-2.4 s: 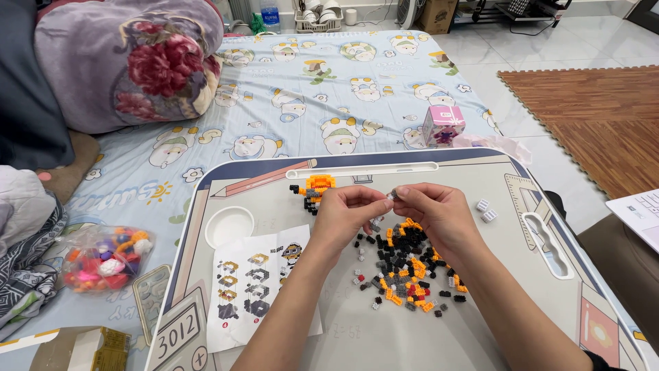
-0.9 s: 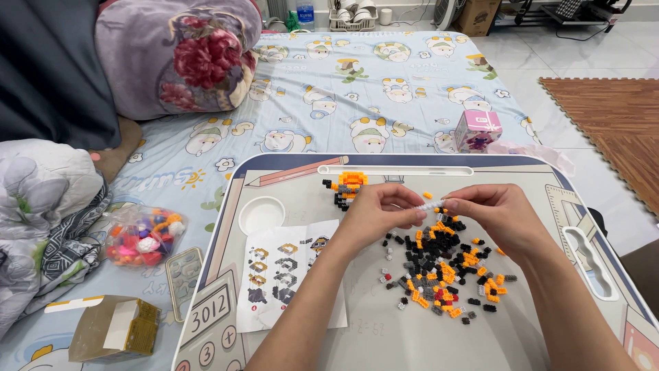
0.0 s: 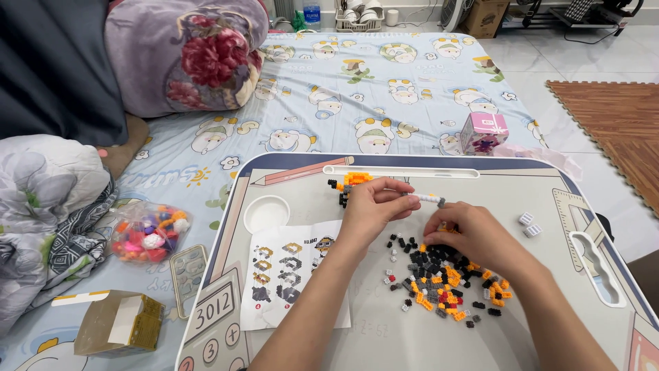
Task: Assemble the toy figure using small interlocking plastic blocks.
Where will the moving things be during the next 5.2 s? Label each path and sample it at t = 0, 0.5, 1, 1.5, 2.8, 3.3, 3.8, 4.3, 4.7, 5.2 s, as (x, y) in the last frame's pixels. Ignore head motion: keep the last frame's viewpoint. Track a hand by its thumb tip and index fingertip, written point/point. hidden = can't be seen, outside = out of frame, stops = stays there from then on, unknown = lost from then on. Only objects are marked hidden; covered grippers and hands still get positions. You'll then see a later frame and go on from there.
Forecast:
white and gray block assembly: (425, 199) (431, 213) (437, 228) (430, 222) (431, 222) (429, 222) (430, 222) (424, 206) stops
small orange block: hidden (452, 206) (445, 196) (445, 202) (426, 207) (425, 208) (425, 208) (417, 198) (422, 205) (420, 202)
left hand: (417, 200)/(414, 189) (420, 210)/(424, 201) (429, 218)/(429, 211) (424, 220)/(425, 203) (426, 219)/(421, 206) (426, 218)/(420, 204) (425, 218)/(420, 203) (421, 208)/(415, 195) (422, 216)/(421, 214) (423, 211)/(421, 209)
right hand: (426, 242)/(427, 240) (457, 206)/(454, 206) (454, 198)/(441, 190) (442, 211)/(438, 197) (428, 207)/(424, 200) (427, 209)/(423, 201) (428, 208)/(425, 200) (427, 216)/(426, 200) (431, 223)/(428, 212) (430, 219)/(426, 206)

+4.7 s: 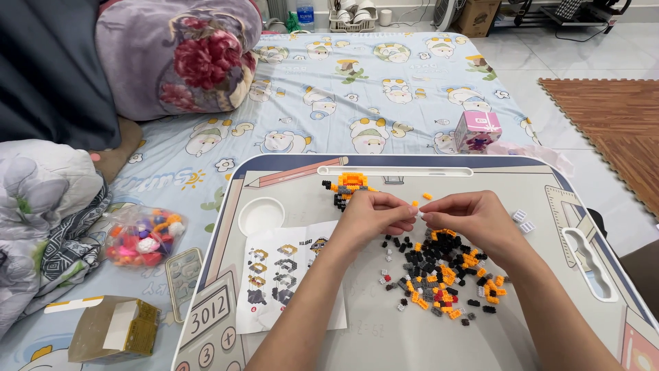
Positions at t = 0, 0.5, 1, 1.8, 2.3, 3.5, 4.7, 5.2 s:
white and gray block assembly: (419, 213) (418, 209) (412, 197) (412, 202) (422, 212) (418, 213) (414, 208) (412, 210)
small orange block: (415, 204) (413, 201) (397, 187) (398, 192) (412, 200) hidden hidden hidden
small orange block: hidden hidden hidden (421, 233) (423, 195) (415, 198) (411, 196) hidden
left hand: (415, 215)/(414, 213) (415, 210)/(414, 208) (401, 197)/(401, 193) (401, 198)/(398, 198) (415, 210)/(413, 205) (417, 210)/(413, 209) (413, 201)/(408, 203) (412, 201)/(408, 201)
right hand: (424, 221)/(420, 211) (423, 218)/(419, 205) (414, 252)/(413, 247) (426, 233)/(425, 234) (429, 197)/(426, 191) (419, 194)/(414, 193) (425, 213)/(421, 204) (422, 218)/(419, 207)

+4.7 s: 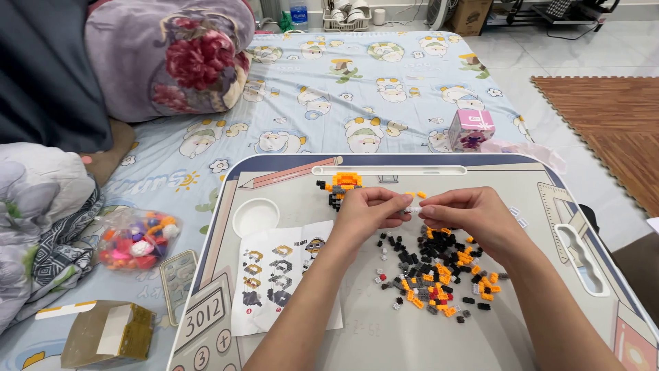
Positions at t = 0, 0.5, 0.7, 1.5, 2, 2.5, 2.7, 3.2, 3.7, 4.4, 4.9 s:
white and gray block assembly: (414, 207) (411, 210) (410, 209) (392, 186) (397, 190) (398, 193) (399, 198) (410, 219) (410, 224) (418, 221) (423, 223)
small orange block: hidden hidden hidden hidden hidden hidden hidden (428, 209) (437, 198) (427, 203) (417, 200)
left hand: (413, 200)/(408, 203) (412, 200)/(408, 200) (411, 200)/(408, 198) (383, 176)/(382, 177) (388, 179)/(386, 180) (390, 183)/(388, 182) (392, 185)/(392, 188) (405, 201)/(410, 198) (410, 207)/(414, 198) (413, 215)/(416, 197) (416, 220)/(415, 193)
right hand: (424, 212)/(421, 203) (422, 217)/(419, 206) (422, 215)/(418, 205) (430, 241)/(425, 235) (410, 287)/(414, 284) (409, 287)/(411, 285) (408, 265)/(406, 270) (434, 209)/(427, 202) (435, 204)/(432, 196) (430, 204)/(425, 195) (421, 199)/(413, 198)

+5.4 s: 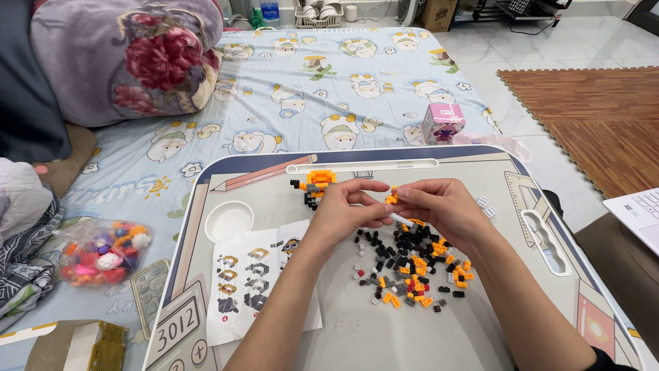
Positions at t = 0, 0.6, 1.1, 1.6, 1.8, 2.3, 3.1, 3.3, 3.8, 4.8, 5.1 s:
white and gray block assembly: (399, 216) (399, 217) (399, 217) (400, 218) (399, 218) (396, 209) (379, 204) (379, 205) (384, 209) (394, 209) (400, 208)
small orange block: hidden hidden hidden hidden hidden hidden hidden hidden (420, 218) (399, 186) (391, 191)
left hand: (392, 211)/(390, 188) (391, 212)/(389, 191) (391, 213)/(389, 192) (391, 214)/(389, 193) (391, 214)/(391, 193) (390, 208)/(388, 193) (374, 186)/(374, 188) (375, 187)/(375, 188) (380, 186)/(382, 193) (391, 200)/(386, 196) (394, 201)/(389, 196)
right hand: (401, 193)/(392, 193) (400, 194)/(392, 192) (399, 194)/(392, 193) (399, 196)/(392, 194) (399, 195)/(394, 194) (404, 187)/(395, 183) (428, 269)/(424, 260) (423, 273)/(425, 265) (421, 227)/(410, 214) (402, 184)/(400, 181) (398, 186)/(394, 186)

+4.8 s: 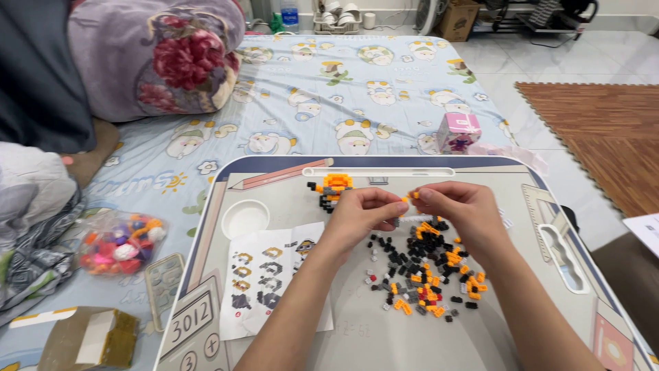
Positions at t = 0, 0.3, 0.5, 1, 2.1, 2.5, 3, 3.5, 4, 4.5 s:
white and gray block assembly: (410, 217) (415, 217) (415, 218) (415, 219) (411, 219) (409, 219) (405, 218) (389, 204) (382, 192) (383, 185)
small orange block: (415, 195) (407, 199) (407, 200) (407, 201) (407, 202) (406, 202) (402, 201) hidden hidden hidden
small orange block: hidden hidden hidden hidden hidden hidden (440, 234) (418, 172) (394, 164) (401, 162)
left hand: (407, 208)/(402, 204) (410, 209)/(405, 204) (412, 210)/(405, 204) (410, 211)/(406, 204) (406, 206)/(403, 201) (405, 206)/(403, 206) (403, 205)/(395, 203) (388, 192)/(388, 181) (381, 181)/(381, 169) (385, 176)/(383, 162)
right hand: (419, 193)/(417, 189) (414, 195)/(410, 194) (414, 196)/(410, 195) (412, 197)/(409, 196) (429, 182)/(420, 193) (473, 271)/(477, 277) (442, 237)/(447, 240) (423, 170)/(416, 169) (400, 168)/(396, 160) (404, 166)/(400, 161)

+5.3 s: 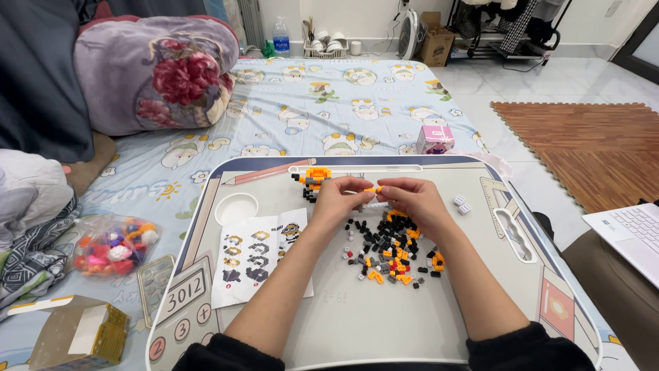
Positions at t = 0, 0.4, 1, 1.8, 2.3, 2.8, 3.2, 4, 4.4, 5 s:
white and gray block assembly: (374, 202) (376, 199) (378, 200) (381, 192) (381, 192) (385, 193) (386, 194) (384, 195) (385, 197) (379, 197)
left hand: (373, 198)/(372, 185) (375, 195)/(372, 182) (375, 195)/(373, 183) (378, 186)/(378, 176) (382, 189)/(381, 176) (389, 189)/(387, 176) (390, 190)/(389, 178) (393, 194)/(390, 180) (390, 196)/(389, 183) (381, 189)/(380, 181)
right hand: (380, 190)/(378, 182) (380, 187)/(378, 183) (378, 187)/(377, 183) (383, 182)/(382, 177) (383, 183)/(383, 175) (388, 184)/(388, 173) (386, 187)/(386, 175) stops

